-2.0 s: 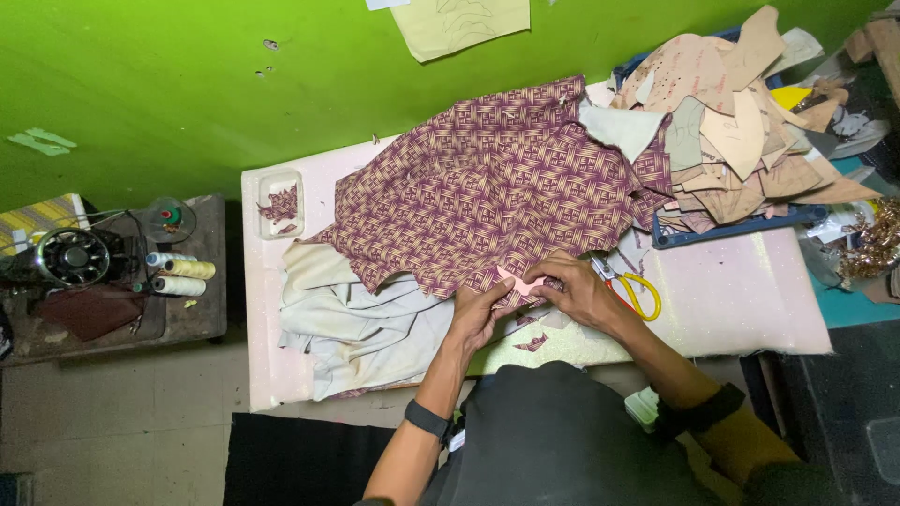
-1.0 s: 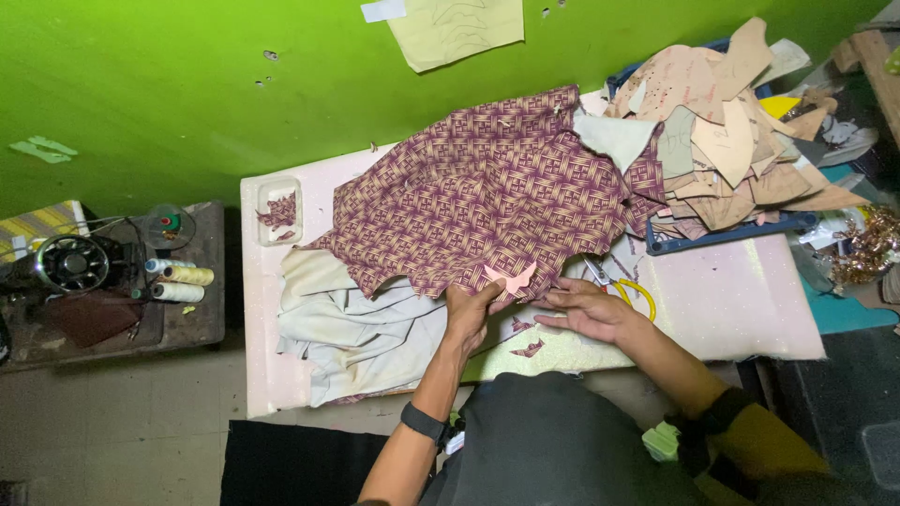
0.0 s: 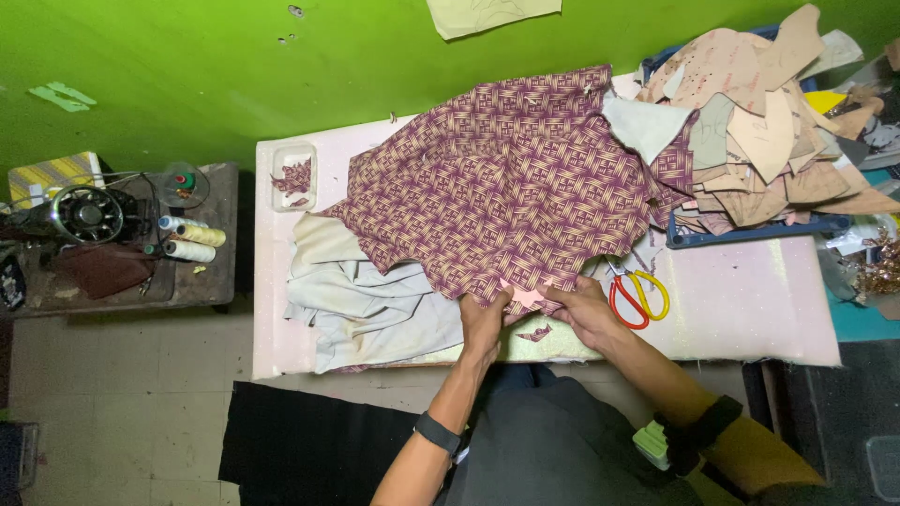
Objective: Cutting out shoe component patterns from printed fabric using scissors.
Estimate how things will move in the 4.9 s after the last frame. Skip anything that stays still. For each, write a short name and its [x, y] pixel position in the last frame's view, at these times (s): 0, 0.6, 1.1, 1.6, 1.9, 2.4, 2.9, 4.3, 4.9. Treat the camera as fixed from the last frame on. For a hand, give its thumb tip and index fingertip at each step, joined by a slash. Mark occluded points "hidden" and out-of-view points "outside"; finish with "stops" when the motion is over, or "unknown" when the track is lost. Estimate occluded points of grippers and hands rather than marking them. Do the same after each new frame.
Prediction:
small pink pattern template: [525, 295] [525, 298] [523, 295] [525, 291] [529, 291] [527, 289] [514, 285] [527, 279] [525, 276]
left hand: [514, 291]/[503, 274] [507, 281]/[503, 277] [501, 278]/[500, 272] [522, 292]/[521, 278] [528, 294]/[517, 277] [528, 293]/[518, 277] [516, 289]/[509, 275] [516, 290]/[513, 266] [505, 271]/[514, 264]
right hand: [543, 287]/[543, 277] [543, 292]/[545, 279] [543, 286]/[544, 276] [542, 282]/[544, 270] [552, 284]/[552, 276] [565, 283]/[569, 288] [622, 311]/[636, 295] [544, 275]/[542, 270] [544, 273]/[540, 269]

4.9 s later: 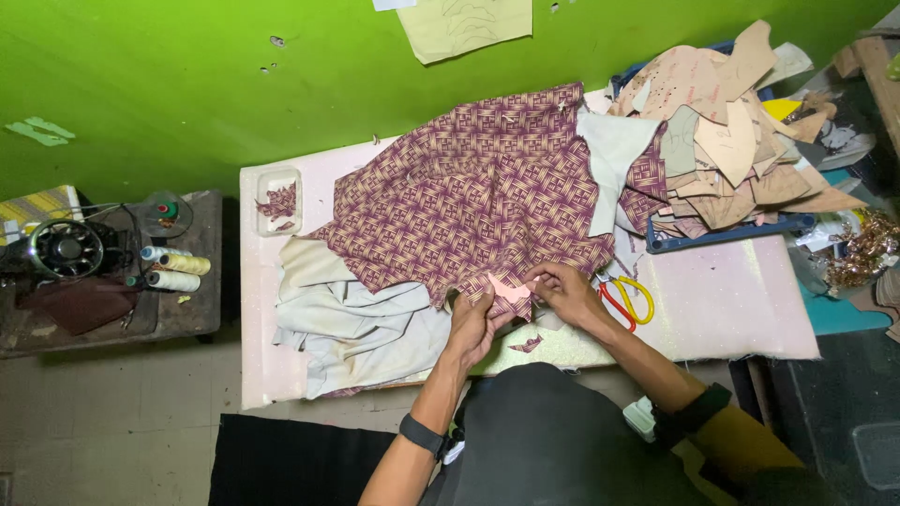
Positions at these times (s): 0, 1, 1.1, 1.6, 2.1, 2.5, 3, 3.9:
left hand: [490, 285]/[499, 278] [510, 296]/[501, 278] [506, 294]/[495, 277] [506, 293]/[493, 281] [510, 292]/[498, 287] [504, 289]/[496, 287] [509, 293]/[500, 286] [513, 296]/[502, 280]
right hand: [528, 285]/[525, 282] [528, 284]/[530, 271] [535, 281]/[551, 275] [539, 292]/[535, 292] [536, 296]/[534, 289] [529, 296]/[534, 285] [534, 290]/[548, 282] [582, 304]/[593, 299]

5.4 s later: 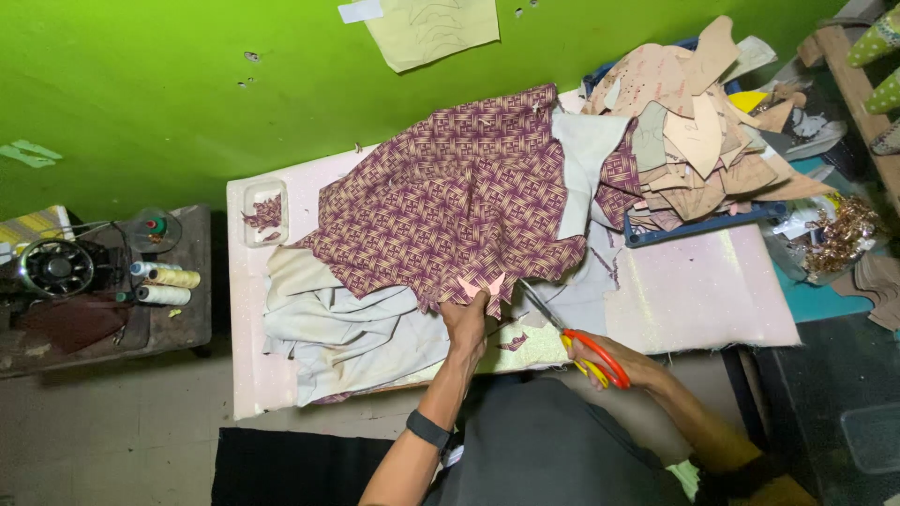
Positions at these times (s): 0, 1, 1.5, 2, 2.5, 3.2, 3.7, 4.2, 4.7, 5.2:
purple and tan printed fabric: [457, 201] [456, 205] [455, 204] [453, 209] [450, 209] [449, 204] [441, 200] stops
small pink pattern template: [482, 288] [480, 292] [480, 290] [482, 293] [480, 290] [475, 283] [463, 279] stops
red and yellow handled scissors: [570, 337] [539, 326] [543, 327] [542, 325] [543, 324] [544, 305] [532, 284] [529, 277] stops
left hand: [488, 290]/[473, 276] [485, 295]/[480, 287] [485, 292]/[476, 284] [486, 295]/[476, 282] [483, 292]/[472, 280] [474, 287]/[460, 267] [462, 282]/[454, 268] [457, 278]/[446, 259] stops
right hand: [575, 341]/[571, 359] [545, 324]/[539, 349] [546, 330]/[549, 352] [549, 323]/[548, 349] [547, 327]/[555, 351] [557, 303]/[555, 333] [550, 280]/[558, 308] [549, 271]/[550, 305] [551, 271]/[558, 298] [556, 278]/[564, 293]

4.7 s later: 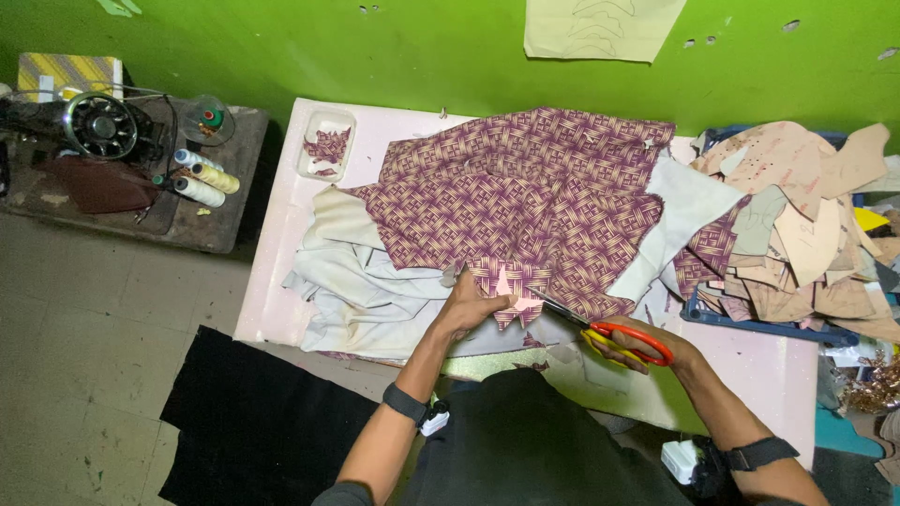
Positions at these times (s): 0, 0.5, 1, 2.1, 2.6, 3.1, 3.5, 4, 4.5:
small pink pattern template: [513, 295] [514, 296] [514, 297] [519, 305] [532, 298] [531, 306] [532, 298] [538, 303] [548, 308]
red and yellow handled scissors: [593, 327] [595, 327] [594, 323] [584, 324] [582, 318] [572, 325] [569, 330] stops
left hand: [513, 300]/[504, 275] [512, 298]/[504, 267] [513, 303]/[504, 269] [518, 310]/[513, 278] [524, 305]/[521, 278] [527, 312]/[522, 280] [529, 302]/[521, 271] [536, 307]/[525, 273] [541, 312]/[525, 274]
right hand: [618, 332]/[606, 355] [621, 342]/[614, 352] [625, 337]/[609, 346] [597, 346]/[593, 344] [600, 344]/[593, 338] [598, 350]/[587, 347] [585, 357]/[576, 349] [569, 355]/[566, 356] [576, 351]/[566, 358]

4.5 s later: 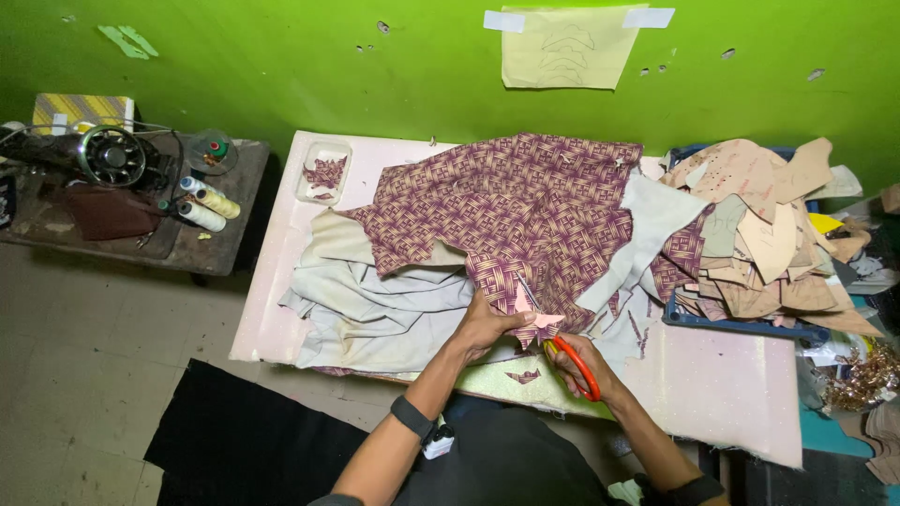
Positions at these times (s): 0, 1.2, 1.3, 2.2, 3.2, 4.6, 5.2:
purple and tan printed fabric: [506, 222] [506, 228] [507, 224] [505, 222] [500, 204] [505, 168] [503, 173]
small pink pattern template: [534, 313] [512, 332] [511, 332] [515, 303] [553, 300] [574, 198] [549, 175]
red and yellow handled scissors: [555, 342] [574, 319] [573, 316] [605, 302] [593, 274] [665, 213] [542, 290]
left hand: [528, 317]/[512, 283] [505, 337]/[510, 290] [505, 340]/[508, 291] [513, 310]/[494, 274] [516, 298]/[509, 295] [567, 216]/[564, 212] [551, 189]/[554, 181]
right hand: [562, 352]/[555, 364] [604, 336]/[588, 342] [595, 339]/[584, 338] [633, 333]/[607, 326] [571, 297]/[592, 288] [634, 228]/[661, 228] [553, 292]/[523, 316]

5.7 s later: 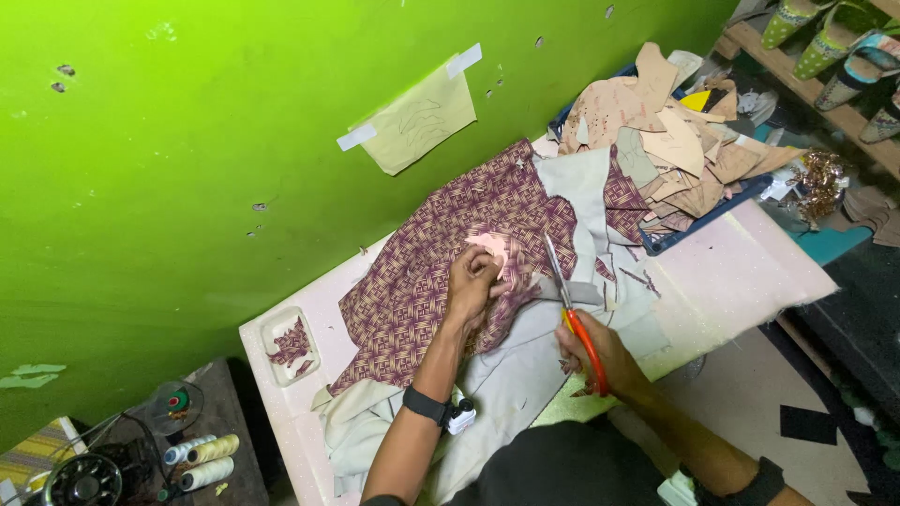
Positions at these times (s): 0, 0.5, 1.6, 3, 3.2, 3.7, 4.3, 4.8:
small pink pattern template: [492, 246] [524, 284] [525, 291] [511, 284] [509, 283] [512, 290] [492, 280] [464, 259]
red and yellow handled scissors: [571, 315] [558, 266] [545, 259] [551, 256] [554, 256] [537, 254] [538, 257] [537, 354]
left hand: [498, 259]/[494, 250] [530, 298]/[530, 287] [515, 288]/[523, 286] [516, 289]/[512, 279] [511, 289]/[507, 279] [518, 300]/[515, 286] [504, 289]/[497, 278] [473, 266]/[467, 260]
right hand: [555, 335]/[561, 343] [535, 292]/[553, 276] [536, 292]/[552, 270] [532, 287]/[559, 268] [531, 291]/[550, 267] [525, 286]/[542, 264] [523, 284]/[547, 265] [536, 367]/[535, 383]

